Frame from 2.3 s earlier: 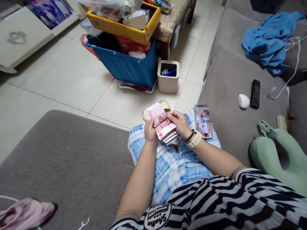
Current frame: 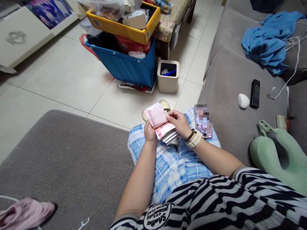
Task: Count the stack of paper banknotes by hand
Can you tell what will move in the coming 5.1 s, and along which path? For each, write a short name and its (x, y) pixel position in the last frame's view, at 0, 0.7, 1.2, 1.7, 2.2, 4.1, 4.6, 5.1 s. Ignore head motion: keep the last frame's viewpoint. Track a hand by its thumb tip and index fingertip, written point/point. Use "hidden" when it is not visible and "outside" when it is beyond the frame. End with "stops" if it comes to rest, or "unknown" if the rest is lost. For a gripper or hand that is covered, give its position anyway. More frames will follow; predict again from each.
stack of pink banknotes: (161, 123) (161, 123) (161, 123) (161, 123) (161, 123) (161, 123) (163, 125) (171, 134)
left hand: (154, 119)/(157, 117) (157, 118)/(157, 115) (153, 117)/(155, 116) (153, 121)/(155, 120) (152, 118)/(156, 117) (151, 117)/(155, 117) (157, 118)/(157, 115) (166, 127)/(165, 124)
right hand: (166, 116)/(167, 118) (167, 114)/(169, 114) (166, 117)/(168, 118) (166, 117)/(168, 119) (167, 116)/(168, 118) (167, 115)/(168, 119) (167, 117)/(170, 115) (174, 122)/(176, 124)

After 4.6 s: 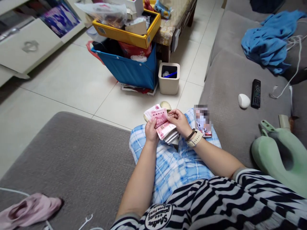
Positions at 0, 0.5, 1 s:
stack of pink banknotes: (162, 125) (170, 134) (183, 136)
left hand: (156, 118)/(157, 115) (165, 127)/(164, 123) unknown
right hand: (166, 117)/(169, 115) (172, 122)/(174, 123) (189, 116)/(186, 117)

